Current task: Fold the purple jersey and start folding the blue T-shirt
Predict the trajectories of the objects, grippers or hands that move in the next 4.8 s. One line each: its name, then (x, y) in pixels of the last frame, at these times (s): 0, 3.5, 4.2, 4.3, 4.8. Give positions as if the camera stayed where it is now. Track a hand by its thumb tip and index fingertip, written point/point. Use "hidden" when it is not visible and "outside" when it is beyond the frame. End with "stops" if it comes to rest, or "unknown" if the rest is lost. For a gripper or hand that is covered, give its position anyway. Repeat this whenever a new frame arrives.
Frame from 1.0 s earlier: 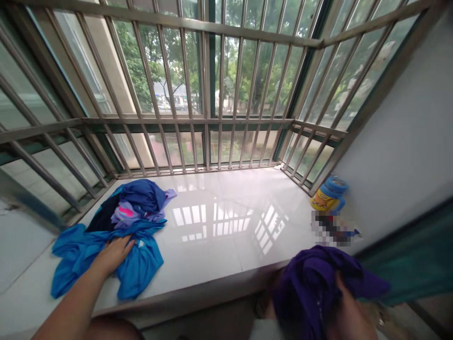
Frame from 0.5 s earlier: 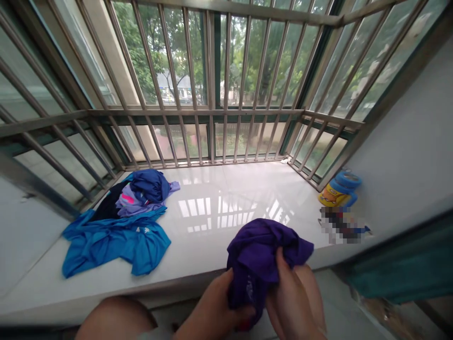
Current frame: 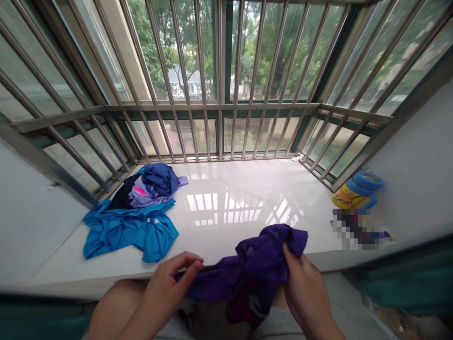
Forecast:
purple jersey with pink striped sleeve: (251, 269) (219, 279) (231, 231) stops
left hand: (201, 263)/(203, 258) (154, 214)/(153, 216) (212, 226)/(207, 211) (208, 231)/(201, 213) (188, 234)/(189, 231)

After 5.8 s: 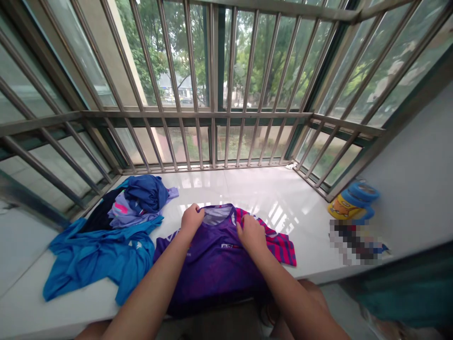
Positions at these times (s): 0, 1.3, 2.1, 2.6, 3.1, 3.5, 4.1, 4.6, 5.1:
purple jersey with pink striped sleeve: (221, 260) (215, 309) outside (208, 332) (220, 290) (221, 256) (226, 253) (233, 253) (238, 259)
left hand: (201, 210)/(200, 213) (149, 261)/(148, 272) (128, 322)/(124, 310) outside/(89, 322) unknown
right hand: (238, 222)/(243, 222) (265, 247)/(256, 243) (274, 292)/(275, 286) (311, 310)/(295, 299) (294, 223)/(292, 230) (249, 200)/(246, 195) (271, 220)/(276, 212) (256, 225)/(257, 211) (223, 240)/(226, 224)

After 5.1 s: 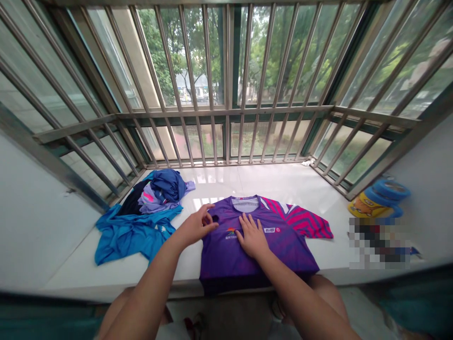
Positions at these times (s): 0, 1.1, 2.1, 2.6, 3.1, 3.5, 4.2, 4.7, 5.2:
left hand: (214, 223)/(212, 210) (200, 242)/(209, 234) (201, 246)/(210, 237) (202, 245)/(210, 238) (204, 244)/(209, 238) (197, 249)/(207, 246) (204, 241)/(209, 240) (225, 263)/(223, 256) (218, 278)/(217, 275)
right hand: (237, 231)/(239, 217) (245, 236)/(239, 235) (220, 258)/(225, 255) (242, 240)/(242, 243) (246, 250)/(246, 252) (247, 250)/(246, 251) (220, 281)/(224, 276) (239, 262)/(237, 252) (242, 246)/(242, 242)

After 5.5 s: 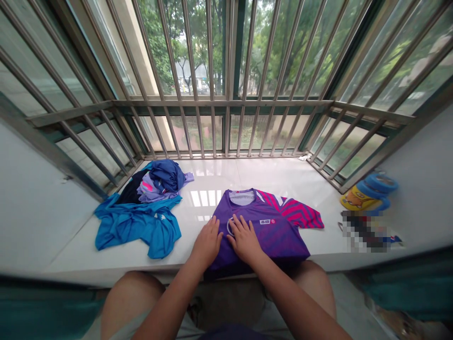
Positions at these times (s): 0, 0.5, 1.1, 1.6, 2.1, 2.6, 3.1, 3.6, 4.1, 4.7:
purple jersey with pink striped sleeve: (248, 232) (244, 231) (238, 232) (239, 232) (235, 230) (236, 230) (237, 232) stops
left hand: (219, 234)/(219, 222) (215, 229)/(212, 213) (211, 213)/(211, 204) (250, 194)/(251, 196) (247, 185)/(242, 187) (249, 196)/(246, 190) (250, 239)/(252, 243) (236, 239)/(241, 233) (222, 239)/(225, 224) (235, 258)/(234, 252)

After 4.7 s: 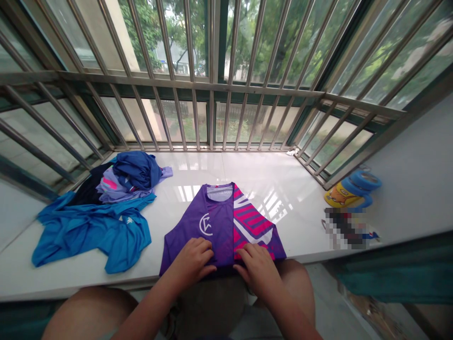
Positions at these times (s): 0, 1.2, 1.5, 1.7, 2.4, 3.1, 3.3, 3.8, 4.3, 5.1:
purple jersey with pink striped sleeve: (221, 233) (221, 236) (221, 236) (217, 233) (212, 233) (212, 231) (211, 237) (213, 240) (212, 239) (213, 236)
left hand: (214, 264)/(212, 257) (203, 224)/(209, 216) (209, 201)/(208, 192) (205, 199)/(204, 188) (195, 183)/(195, 178) (191, 182)/(190, 183) (186, 221)/(188, 221) (185, 208)/(184, 203) (184, 208)/(184, 203) (184, 249)/(189, 241)
right hand: (238, 262)/(238, 254) (243, 236)/(239, 229) (232, 210)/(233, 196) (227, 203)/(229, 191) (226, 185)/(229, 180) (233, 182)/(231, 181) (240, 218)/(234, 217) (239, 206)/(243, 200) (238, 197)/(240, 192) (238, 233)/(235, 219)

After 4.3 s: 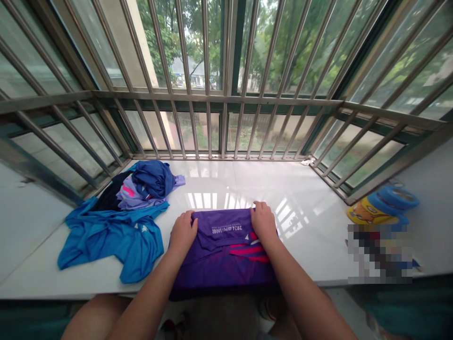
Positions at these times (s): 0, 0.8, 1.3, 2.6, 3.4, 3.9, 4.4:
left hand: (196, 218)/(197, 213) (196, 263)/(200, 254) (198, 216)/(196, 212) (195, 212)/(194, 211) (182, 249)/(186, 249) (175, 240)/(175, 234) (176, 230)/(174, 228)
right hand: (251, 209)/(253, 203) (252, 249)/(248, 233) (254, 212)/(253, 206) (254, 212)/(255, 210) (271, 242)/(267, 241) (272, 240)/(274, 234) (278, 223)/(277, 224)

